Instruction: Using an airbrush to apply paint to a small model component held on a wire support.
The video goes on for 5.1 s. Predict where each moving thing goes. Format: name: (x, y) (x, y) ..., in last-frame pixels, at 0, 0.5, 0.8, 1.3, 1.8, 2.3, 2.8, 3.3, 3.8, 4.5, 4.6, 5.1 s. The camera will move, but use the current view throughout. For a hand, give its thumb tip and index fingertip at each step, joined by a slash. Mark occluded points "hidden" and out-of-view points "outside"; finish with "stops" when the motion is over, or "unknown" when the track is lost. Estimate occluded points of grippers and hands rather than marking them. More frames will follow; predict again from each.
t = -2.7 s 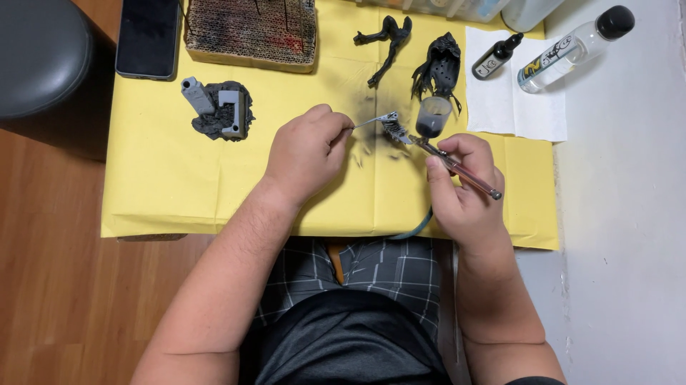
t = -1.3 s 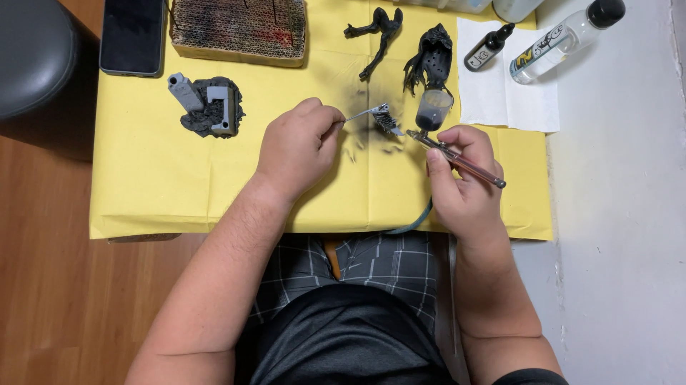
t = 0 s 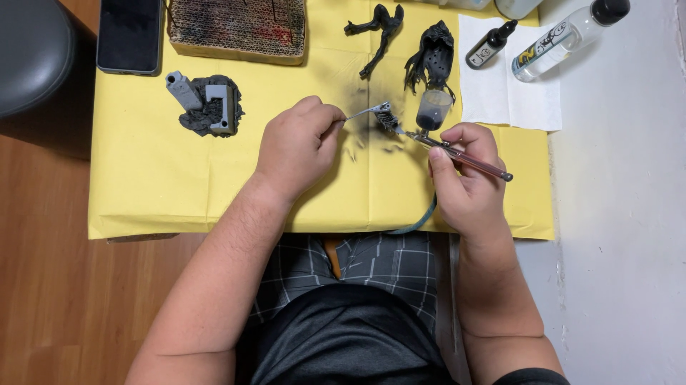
airbrush with red handle and paint cup: (454, 152) (457, 154) (470, 157) (458, 163) (458, 160) (449, 163) (464, 163) (462, 155) (459, 155) (473, 152) (470, 155) (467, 160)
small grey model part on wire: (384, 113) (383, 112) (384, 113) (385, 116) (385, 116) (384, 116) (387, 116) (387, 118) (388, 120) (394, 125) stops
left hand: (337, 123)/(340, 122) (336, 122)/(339, 122) (334, 119)/(340, 120) (336, 119)/(342, 121) (337, 120)/(342, 122) (338, 119)/(342, 122) (339, 120)/(343, 121) (340, 122)/(345, 123) (340, 122)/(345, 125) (345, 134)/(349, 134) stops
right hand: (441, 147)/(445, 137) (445, 147)/(450, 139) (457, 151)/(461, 134) (449, 155)/(450, 145) (450, 151)/(455, 141) (439, 158)/(443, 149) (452, 155)/(455, 139) (449, 146)/(452, 135) (449, 147)/(452, 138) (458, 144)/(465, 133) (457, 145)/(463, 135) (453, 150)/(459, 138)

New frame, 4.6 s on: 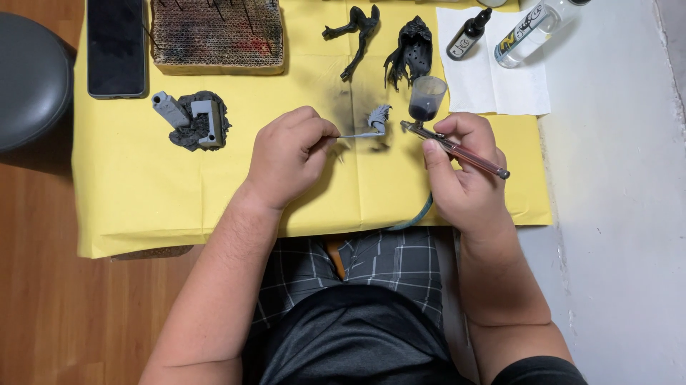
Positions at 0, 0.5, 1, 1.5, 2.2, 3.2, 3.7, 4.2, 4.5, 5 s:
airbrush with red handle and paint cup: (450, 147) (447, 152) (443, 154) (461, 148) (452, 148) (456, 138) (456, 137) (465, 138) (449, 152) (464, 133)
right hand: (437, 139)/(441, 128) (433, 144)/(437, 132) (429, 145)/(433, 136) (447, 139)/(448, 123) (438, 139)/(441, 128) (442, 131)/(445, 121) (442, 130)/(447, 120) (450, 133)/(449, 117) (434, 144)/(434, 131) (449, 126)/(455, 114)

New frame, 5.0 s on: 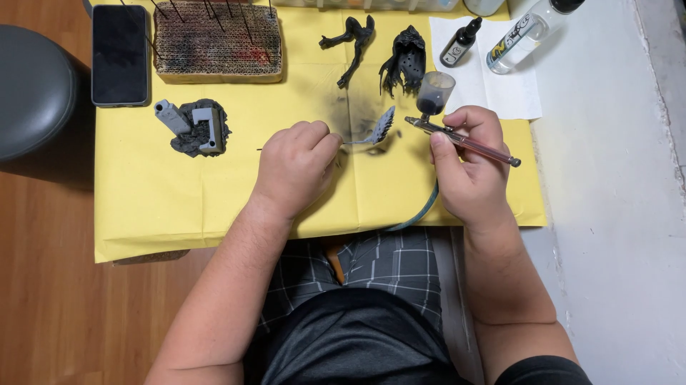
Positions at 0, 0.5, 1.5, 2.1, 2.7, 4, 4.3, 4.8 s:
airbrush with red handle and paint cup: (457, 138) (498, 189) (437, 141) (424, 153) (431, 146) (436, 153) (433, 154) (439, 150)
small grey model part on wire: (379, 132) (416, 177) (371, 126) (370, 127) (370, 127) (362, 128) stops
left hand: (323, 147)/(328, 150) (372, 192)/(364, 199) (319, 144)/(322, 145) (318, 143)/(321, 146) (318, 143)/(322, 144) (317, 149)/(323, 160) stops
right hand: (442, 131)/(448, 120) (481, 184)/(486, 167) (428, 138)/(430, 127) (411, 151)/(415, 140) (417, 145)/(422, 134) (426, 146)/(432, 136) (423, 148)/(429, 138) (429, 141)/(435, 131)

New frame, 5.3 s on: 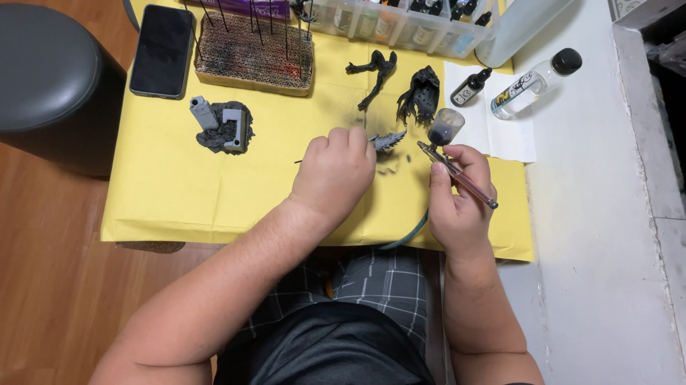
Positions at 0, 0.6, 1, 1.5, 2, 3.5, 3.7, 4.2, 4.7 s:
airbrush with red handle and paint cup: (453, 171) (435, 179) (438, 178) (448, 177) (429, 183) (439, 188) (442, 179) (470, 190) (459, 192)
left hand: (349, 151)/(356, 161) (356, 152)/(361, 161) (356, 153)/(362, 161) (356, 155)/(362, 162) (356, 154)/(362, 161) (343, 157)/(350, 159) (342, 158)/(349, 160) (337, 153)/(341, 151) (341, 161)/(345, 159)
right hand: (446, 164)/(448, 151) (428, 173)/(433, 165) (430, 172)/(437, 164) (439, 170)/(445, 163) (420, 177)/(426, 169) (427, 176)/(432, 167) (436, 173)/(440, 163) (458, 183)/(468, 167) (447, 186)/(454, 171)

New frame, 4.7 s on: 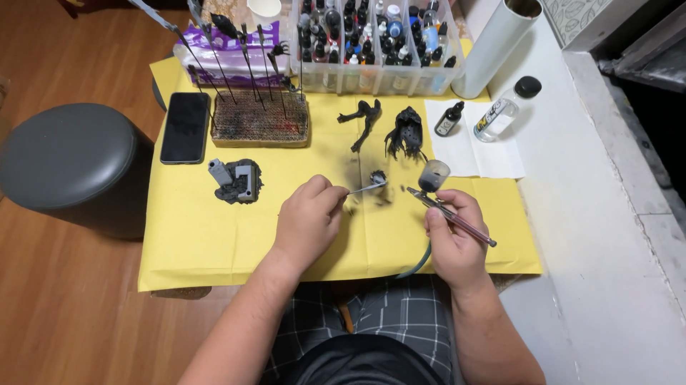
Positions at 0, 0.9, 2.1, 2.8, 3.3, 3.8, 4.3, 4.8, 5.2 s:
airbrush with red handle and paint cup: (446, 213) (431, 205) (417, 207) (422, 208) (423, 209) (412, 212) (417, 212) (419, 211) (432, 210)
left hand: (339, 198)/(342, 196) (338, 204)/(343, 207) (341, 201)/(345, 212) (342, 201)/(345, 213) (341, 200)/(345, 212) (348, 203)/(352, 216) (346, 202)/(352, 216) (349, 202)/(355, 214) (335, 205)/(342, 203)
right hand: (434, 208)/(438, 195) (422, 202)/(425, 194) (409, 204)/(410, 197) (415, 205)/(416, 197) (412, 204)/(415, 193) (402, 205)/(403, 197) (406, 205)/(406, 192) (411, 208)/(414, 199) (421, 206)/(421, 194)

